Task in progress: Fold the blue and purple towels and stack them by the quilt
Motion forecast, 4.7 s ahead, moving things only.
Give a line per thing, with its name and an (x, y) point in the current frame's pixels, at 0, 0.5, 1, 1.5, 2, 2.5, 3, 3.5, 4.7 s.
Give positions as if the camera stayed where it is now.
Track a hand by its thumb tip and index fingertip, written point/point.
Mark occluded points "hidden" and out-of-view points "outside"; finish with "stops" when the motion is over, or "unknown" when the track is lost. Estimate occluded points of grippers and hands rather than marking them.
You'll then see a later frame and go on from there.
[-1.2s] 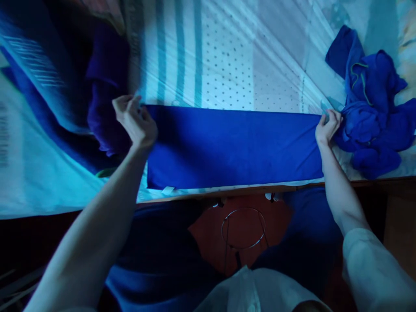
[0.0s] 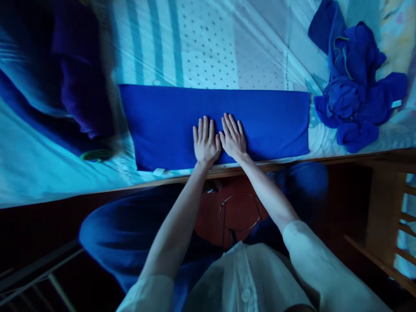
blue towel with white tag: (220, 127) (220, 126) (223, 126) (224, 126) (230, 126) (236, 127) (240, 129) (249, 139) (305, 159)
left hand: (222, 133)/(215, 118) (168, 142)/(148, 128) (163, 141)/(143, 128) (165, 139)/(143, 126) (169, 141)/(145, 124) (233, 109)/(234, 100) (229, 98)/(235, 98) (227, 90)/(237, 91) unknown
right hand: (219, 131)/(218, 115) (288, 127)/(292, 115) (296, 125)/(303, 113) (227, 166)/(226, 168) (232, 155)/(232, 164) (232, 156)/(232, 162) (235, 157)/(237, 163) (253, 182)/(251, 184) unknown

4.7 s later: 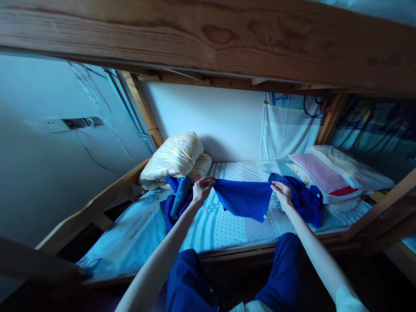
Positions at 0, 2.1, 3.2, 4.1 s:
blue towel with white tag: (243, 198) (235, 218) (237, 225) (235, 224)
right hand: (270, 184)/(271, 183) (255, 233)/(255, 233) (255, 234)/(254, 232) (250, 208)/(250, 205)

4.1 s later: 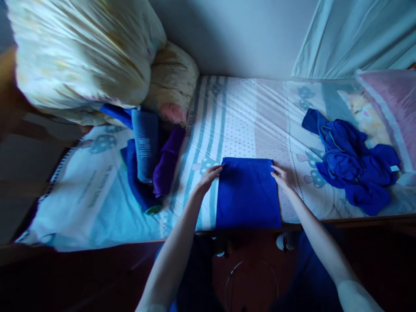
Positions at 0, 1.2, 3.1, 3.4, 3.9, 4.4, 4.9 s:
left hand: (222, 167)/(224, 166) (241, 174)/(238, 161) (221, 217)/(219, 220) (218, 217)/(215, 221) (219, 227)/(220, 225) (222, 223)/(224, 217) (223, 209)/(222, 209)
right hand: (271, 172)/(270, 166) (257, 176)/(259, 163) (279, 227)/(283, 223) (276, 218)/(282, 220) (284, 223)/(283, 222) (282, 221)/(280, 219) (279, 207)/(279, 203)

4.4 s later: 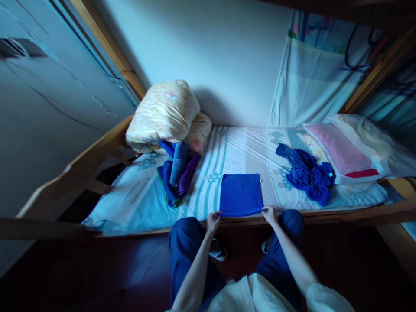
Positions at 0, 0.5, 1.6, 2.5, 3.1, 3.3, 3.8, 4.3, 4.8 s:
left hand: (221, 215)/(221, 212) (221, 206)/(220, 207) (221, 203)/(220, 210) (221, 205)/(220, 209) (226, 214)/(228, 205) stops
right hand: (262, 212)/(261, 210) (260, 203)/(261, 201) (261, 201)/(262, 205) (259, 200)/(262, 205) (260, 207)/(258, 202) (257, 212)/(254, 203) (260, 206)/(255, 203) (261, 212)/(256, 209) (263, 213)/(257, 209)

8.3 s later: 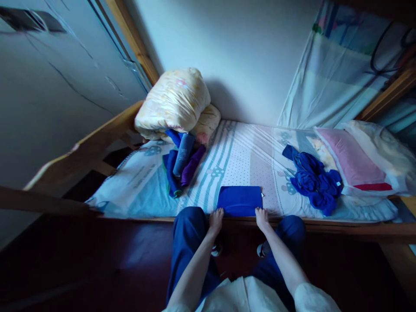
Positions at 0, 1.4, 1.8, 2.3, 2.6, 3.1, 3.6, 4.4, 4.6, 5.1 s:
left hand: (219, 215)/(224, 208) (217, 202)/(218, 205) (221, 204)/(220, 198) (223, 207)/(226, 198) (223, 206)/(227, 201) (222, 216)/(227, 210) (219, 210)/(222, 203) (220, 199)/(218, 202) stops
right hand: (257, 212)/(253, 209) (260, 201)/(260, 204) (260, 201)/(262, 197) (256, 205)/(251, 197) (255, 202)/(251, 197) (257, 213)/(253, 209) (258, 207)/(257, 203) (256, 199)/(261, 199) stops

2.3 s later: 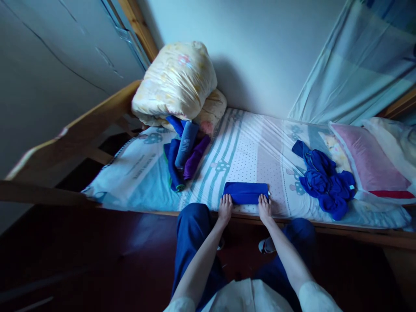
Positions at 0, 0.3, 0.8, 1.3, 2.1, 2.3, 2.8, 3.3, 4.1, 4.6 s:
blue towel with white tag: (246, 193) (246, 193) (247, 203) (246, 201) (245, 199) (245, 199) (246, 199) (245, 196) (206, 179) (185, 167)
left hand: (228, 204)/(231, 194) (228, 203)/(232, 197) (226, 214)/(231, 208) (224, 207)/(227, 200) (225, 195)/(222, 198) (225, 196)/(222, 197) (227, 196)/(224, 195) (232, 193)/(231, 188) (209, 184)/(201, 171) (197, 177)/(191, 173)
right hand: (262, 204)/(258, 196) (262, 202)/(258, 195) (264, 213)/(259, 208) (265, 207)/(264, 202) (262, 197)/(267, 197) (262, 198)/(267, 199) (263, 198)/(268, 199) (260, 199)/(263, 186) (193, 171)/(201, 168) (164, 164)/(176, 161)

